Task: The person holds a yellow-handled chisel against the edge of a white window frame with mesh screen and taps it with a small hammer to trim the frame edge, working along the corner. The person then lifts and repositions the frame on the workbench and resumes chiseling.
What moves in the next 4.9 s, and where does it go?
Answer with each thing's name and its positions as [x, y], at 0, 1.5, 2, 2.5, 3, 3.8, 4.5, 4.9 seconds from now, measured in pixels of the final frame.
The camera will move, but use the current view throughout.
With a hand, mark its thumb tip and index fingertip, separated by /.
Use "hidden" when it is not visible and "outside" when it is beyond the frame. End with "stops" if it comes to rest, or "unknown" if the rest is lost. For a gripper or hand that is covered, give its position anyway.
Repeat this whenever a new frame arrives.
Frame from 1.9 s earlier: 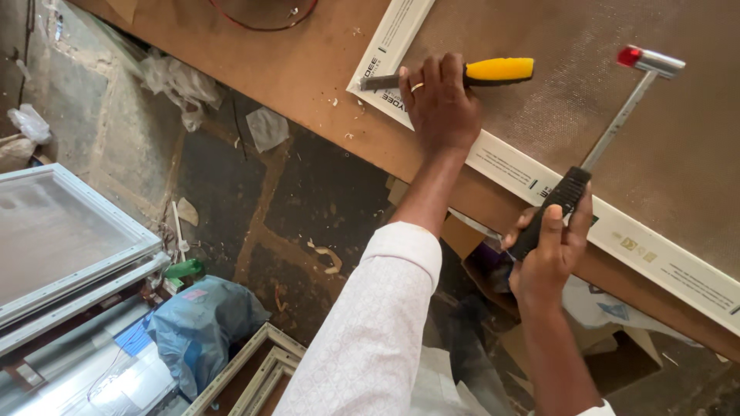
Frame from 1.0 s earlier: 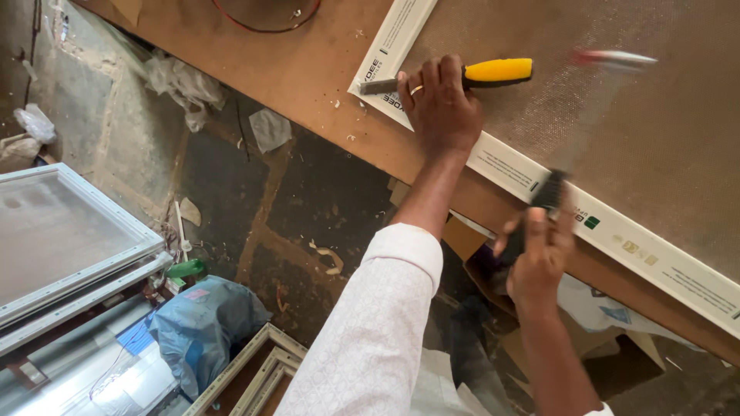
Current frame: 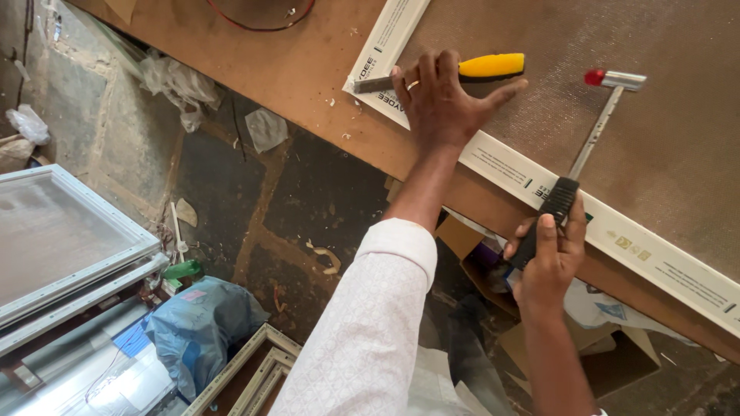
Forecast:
yellow-handled chisel: [458, 73] [455, 74] [453, 75] [452, 81] [481, 108] [384, 97] [307, 131] [359, 116]
small red-tipped hammer with black grip: [572, 178] [541, 170] [572, 172] [570, 179] [621, 330] [544, 346] [677, 412] [687, 407]
left hand: [519, 95]/[455, 61] [450, 84]/[453, 59] [446, 84]/[450, 63] [451, 89]/[453, 70] [485, 121]/[496, 97] [386, 113]/[380, 89] [328, 133]/[303, 121] [378, 118]/[361, 108]
right hand: [547, 218]/[573, 187] [538, 215]/[556, 185] [539, 213]/[562, 181] [538, 222]/[564, 191] [578, 355]/[622, 339] [503, 367]/[542, 354] outside outside

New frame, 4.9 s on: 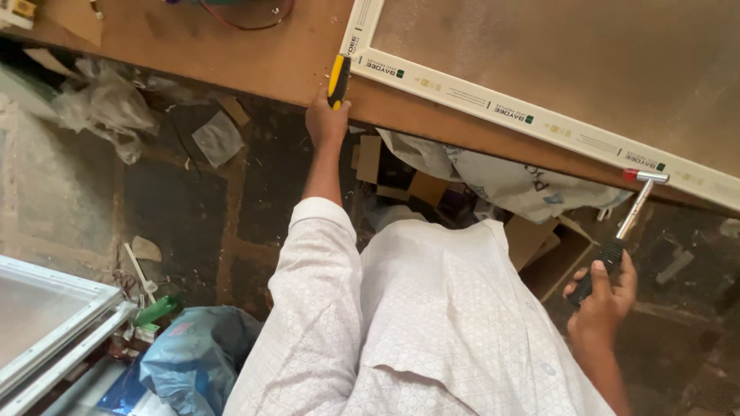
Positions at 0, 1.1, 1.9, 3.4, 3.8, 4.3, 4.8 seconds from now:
yellow-handled chisel: [335, 97] [431, 31] [414, 37] [417, 37] [417, 38] [415, 37] [409, 32]
small red-tipped hammer with black grip: [619, 239] [595, 236] [543, 149] [552, 77] [523, 79] [508, 77] [520, 57]
left hand: [352, 95]/[334, 90] [442, 31]/[443, 3] [429, 42]/[414, 20] [436, 38]/[415, 22] [437, 39]/[417, 23] [432, 37]/[411, 17] [429, 29]/[407, 7]
right hand: [594, 264]/[615, 249] [578, 268]/[599, 247] [536, 193]/[547, 165] [532, 116]/[544, 96] [510, 122]/[527, 91] [501, 117]/[510, 89] [508, 96]/[527, 65]

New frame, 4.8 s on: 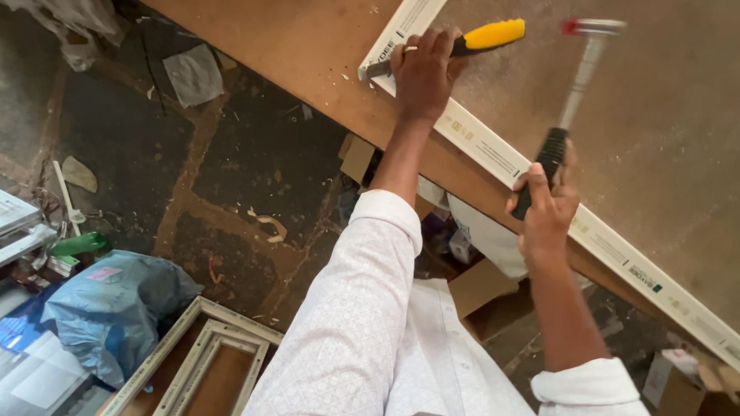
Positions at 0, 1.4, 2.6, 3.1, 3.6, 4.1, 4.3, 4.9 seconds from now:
yellow-handled chisel: [452, 47] [358, 52] [329, 66] [283, 171] [360, 201] [346, 127] [390, 72] [458, 13]
small red-tipped hammer with black grip: [563, 125] [489, 310] [552, 298] [583, 316] [685, 290] [494, 285] [492, 307] [414, 367]
white window frame with mesh screen: [624, 102] [696, 146] [652, 137] [615, 170] [690, 135] [652, 125] [652, 125] [580, 186]
left hand: [475, 53]/[461, 18] [391, 64]/[372, 57] [365, 80]/[357, 75] [312, 181]/[302, 180] [378, 215]/[364, 213] [371, 146]/[347, 131] [411, 83]/[394, 67] outside
right hand: [535, 162]/[565, 134] [455, 315]/[453, 316] [523, 276]/[536, 280] [563, 289]/[574, 293] [652, 269]/[663, 265] [462, 275]/[469, 279] [459, 289]/[465, 297] [402, 336]/[403, 343]

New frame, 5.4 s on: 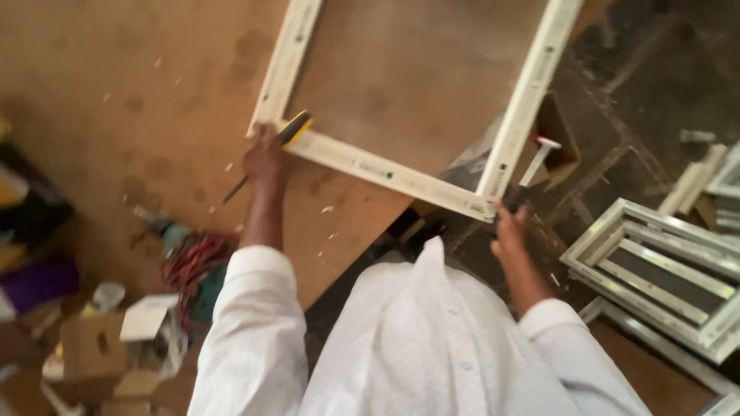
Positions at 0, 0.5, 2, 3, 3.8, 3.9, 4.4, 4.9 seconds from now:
yellow-handled chisel: [274, 147] [269, 148] [366, 294] [381, 261] [370, 110] [370, 114] [378, 116] [364, 118]
small red-tipped hammer with black grip: [523, 186] [513, 185] [522, 182] [508, 164] [540, 208] [535, 211] [500, 181] [465, 160]
white window frame with mesh screen: [416, 58] [424, 32] [442, 85] stops
left hand: [275, 133]/[272, 116] [277, 144]/[268, 126] [374, 289]/[359, 283] [389, 262]/[377, 247] [371, 108]/[379, 75] [371, 110]/[384, 80] [386, 119]/[381, 94] [368, 126]/[360, 104]
right hand: [495, 189]/[518, 186] [478, 201]/[497, 184] [506, 212]/[509, 192] [510, 208]/[509, 184] [520, 245]/[531, 229] [516, 248]/[527, 230] [485, 217]/[492, 201] [462, 191]/[459, 184]

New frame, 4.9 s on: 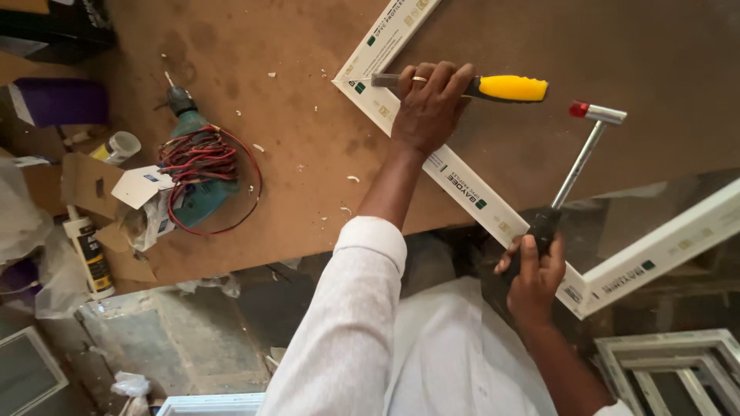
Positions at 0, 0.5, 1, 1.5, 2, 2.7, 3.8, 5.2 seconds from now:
yellow-handled chisel: [468, 86] [460, 80] [462, 79] [461, 79] [459, 78] [457, 80] [456, 78] [452, 75]
small red-tipped hammer with black grip: [557, 205] [529, 205] [550, 193] [532, 187] [530, 183] [537, 184] [526, 184] [531, 177]
left hand: [468, 98]/[473, 66] [459, 95]/[464, 62] [463, 94]/[462, 63] [463, 93]/[459, 63] [461, 91]/[456, 63] [459, 87]/[456, 66] [453, 83]/[450, 67] [449, 83]/[448, 66]
right hand: [527, 237]/[531, 226] [496, 240]/[509, 221] [507, 224]/[519, 209] [500, 221]/[508, 208] [501, 217]/[510, 201] [508, 216]/[513, 204] [505, 218]/[506, 205] [509, 212]/[511, 205]

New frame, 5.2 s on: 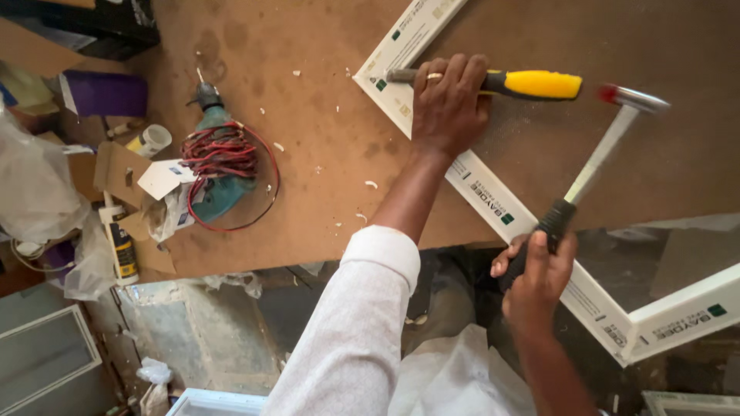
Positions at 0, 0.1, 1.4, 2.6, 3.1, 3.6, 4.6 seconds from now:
small red-tipped hammer with black grip: [571, 196] [591, 206] [574, 192] [562, 199] [574, 203] [576, 201] [561, 204]
left hand: [483, 89]/[483, 71] [483, 88]/[482, 70] [508, 98]/[515, 59] [502, 99]/[497, 61] [499, 95]/[495, 60] [496, 99]/[490, 66] [501, 106]/[493, 67]
right hand: [543, 234]/[546, 226] [537, 233]/[539, 225] [551, 231]/[551, 222] [533, 235]/[539, 221] [534, 238]/[540, 219] [536, 237]/[542, 223] [523, 240]/[534, 223]

